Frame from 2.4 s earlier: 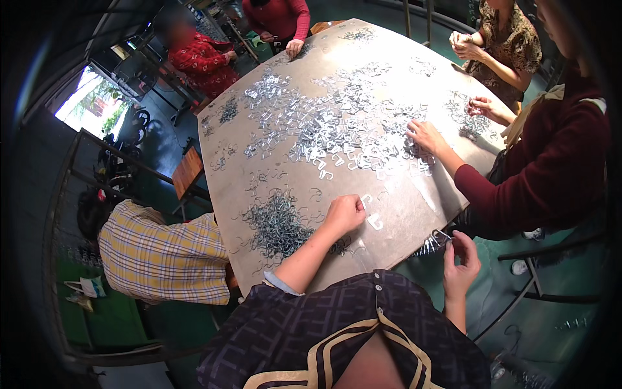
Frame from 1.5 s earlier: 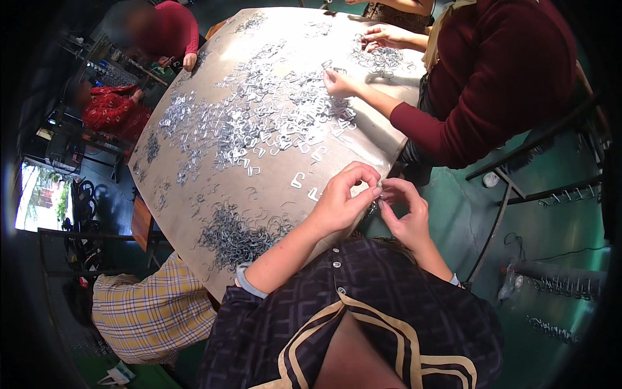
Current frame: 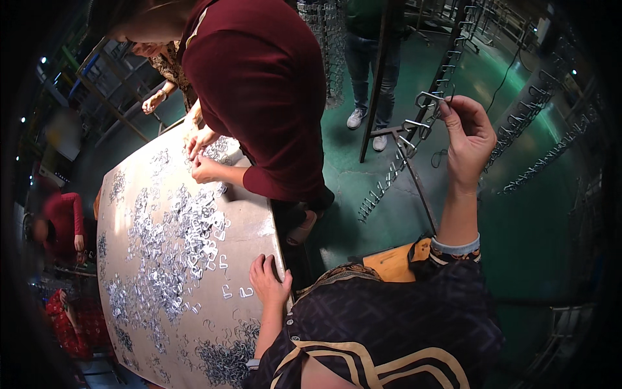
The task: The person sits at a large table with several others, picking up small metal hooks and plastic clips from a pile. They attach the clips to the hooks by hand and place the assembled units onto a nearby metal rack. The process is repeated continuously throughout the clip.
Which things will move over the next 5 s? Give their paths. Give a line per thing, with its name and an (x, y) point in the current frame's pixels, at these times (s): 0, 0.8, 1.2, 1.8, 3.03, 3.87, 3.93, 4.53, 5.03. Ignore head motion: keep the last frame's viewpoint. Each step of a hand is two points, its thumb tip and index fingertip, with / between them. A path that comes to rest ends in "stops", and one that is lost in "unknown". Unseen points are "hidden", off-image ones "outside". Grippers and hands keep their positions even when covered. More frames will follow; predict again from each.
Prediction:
long chain of metal hooks: (398, 160) (506, 130) (514, 121) (513, 120) (505, 128) stops
short chain of metal hooks: hidden hidden hidden hidden (462, 177) (454, 179) (454, 180) (452, 190) (456, 187)

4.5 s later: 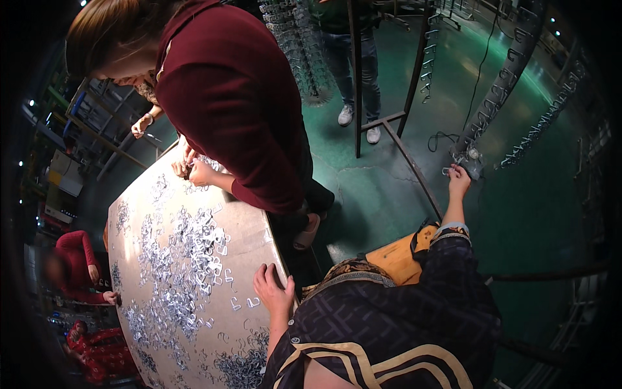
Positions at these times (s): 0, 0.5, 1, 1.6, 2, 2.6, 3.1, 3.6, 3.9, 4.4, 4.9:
short chain of metal hooks: (448, 171) (451, 167) (381, 201) (265, 291) (252, 308) (252, 311) (271, 296) (259, 292) (247, 287) (248, 287) (251, 291)
flat silver metal hook: (254, 301) (254, 301) (254, 301) (254, 301) (254, 301) (262, 292) (261, 282) (248, 291) hidden hidden hidden
right hand: (450, 169)/(452, 164) (454, 165)/(459, 165) (381, 198)/(384, 194) (271, 296)/(269, 291) (260, 301)/(254, 296) (268, 294)/(262, 288) (261, 278)/(261, 276) (255, 287)/(256, 283) (252, 284)/(252, 280) (252, 283)/(251, 280) (257, 287)/(254, 284)

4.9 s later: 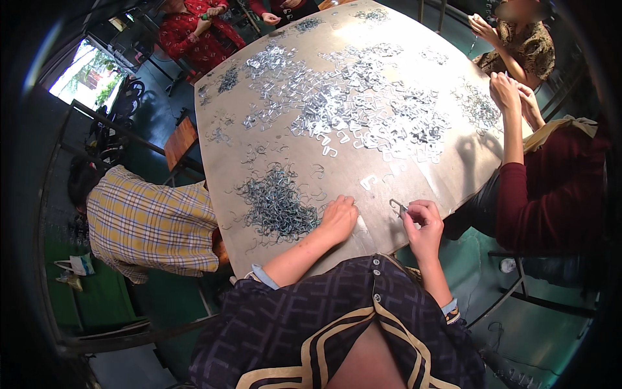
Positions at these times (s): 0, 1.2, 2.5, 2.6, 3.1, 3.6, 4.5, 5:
short chain of metal hooks: (398, 208) (367, 214) (375, 215) (376, 209) (399, 208) (430, 203) (402, 189) (388, 190)
flat silver metal hook: (368, 182) (368, 182) (379, 179) (380, 182) (403, 195) hidden hidden hidden
left hand: (351, 215)/(351, 213) (363, 212)/(360, 210) (368, 211)/(368, 206) (372, 209)/(371, 205) (391, 209)/(390, 202) (388, 181)/(386, 180) (394, 190)/(392, 187) (384, 188)/(381, 185)
right hand: (404, 215)/(408, 211) (373, 197)/(377, 186) (385, 180)/(385, 174) (388, 185)/(387, 178) (412, 202)/(415, 195) (440, 201)/(444, 194) (411, 194)/(418, 174) (405, 191)/(409, 174)

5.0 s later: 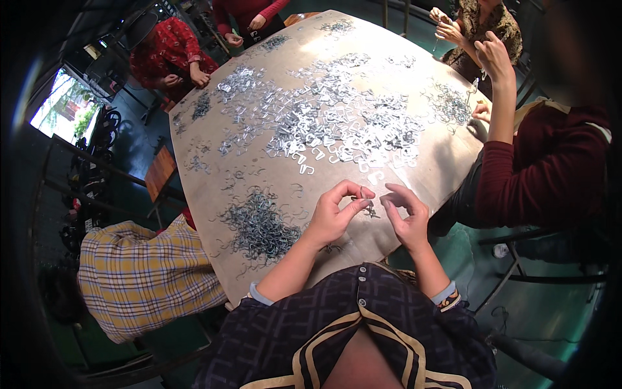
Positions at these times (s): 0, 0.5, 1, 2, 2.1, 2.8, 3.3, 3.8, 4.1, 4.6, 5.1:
short chain of metal hooks: (368, 203) (359, 213) (368, 216) (400, 197) (407, 200) (424, 211) (424, 214) (423, 216) (428, 215) (423, 212) (428, 217)
flat silver metal hook: (376, 177) (376, 170) (377, 171) (404, 189) hidden hidden hidden hidden hidden hidden hidden
bunch of silver metal hooks: hidden hidden hidden (336, 151) (336, 151) (357, 177) (359, 199) stops
left hand: (363, 202)/(361, 200) (354, 211)/(354, 207) (364, 217)/(364, 212) (347, 158)/(344, 152) (332, 143)/(323, 133) (365, 189)/(362, 178) (349, 162)/(337, 148) (335, 150)/(336, 137) (329, 151)/(335, 141) (339, 185)/(342, 179) (351, 186)/(348, 180)
right hand: (386, 201)/(388, 184) (371, 184)/(375, 178) (383, 175)/(384, 167) (415, 200)/(417, 189) (424, 204)/(426, 193) (443, 215)/(445, 205) (442, 218)/(444, 208) (444, 219)/(446, 209) (445, 218)/(448, 208) (443, 217)/(447, 206) (446, 221)/(450, 210)

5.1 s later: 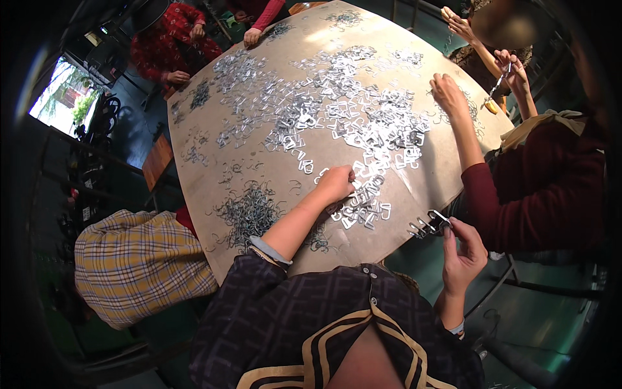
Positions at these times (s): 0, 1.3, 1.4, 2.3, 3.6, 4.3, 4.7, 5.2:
short chain of metal hooks: (429, 225) (433, 231) (431, 231) (400, 222) (374, 244) (401, 290) (402, 323) (410, 307)
left hand: (350, 183)/(347, 178) (311, 172)/(312, 163) (307, 169)/(306, 160) (358, 209)/(355, 207) (351, 226)/(349, 215) (374, 299)/(360, 272) (388, 327)/(385, 320) (405, 316)/(403, 310)
right hand: (447, 230)/(452, 219) (454, 235)/(459, 225) (454, 237)/(460, 227) (411, 224)/(417, 208) (438, 300)/(447, 300) (395, 299)/(417, 291) (399, 301)/(416, 288) (461, 84)/(468, 92)

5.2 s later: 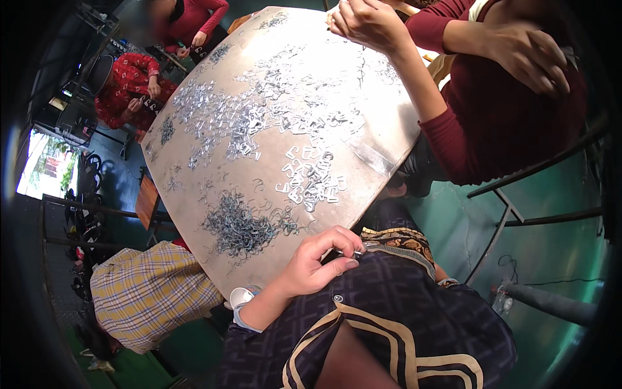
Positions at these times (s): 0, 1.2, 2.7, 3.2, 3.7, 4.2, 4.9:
short chain of metal hooks: (356, 253) (355, 249) (362, 243) (355, 244) (359, 247) (357, 243) (364, 243)
left hand: (354, 264)/(347, 257) (352, 251)/(348, 251) (365, 251)/(360, 249) (363, 252)/(358, 252) (366, 254)/(361, 253) (364, 252)/(357, 250) (305, 224)/(303, 223)
right hand: (352, 43)/(358, 46) (392, 197)/(391, 192) (352, 219)/(344, 213) (358, 238)/(348, 231) (363, 244)/(353, 236) (363, 245)/(353, 233) (370, 243)/(363, 231)

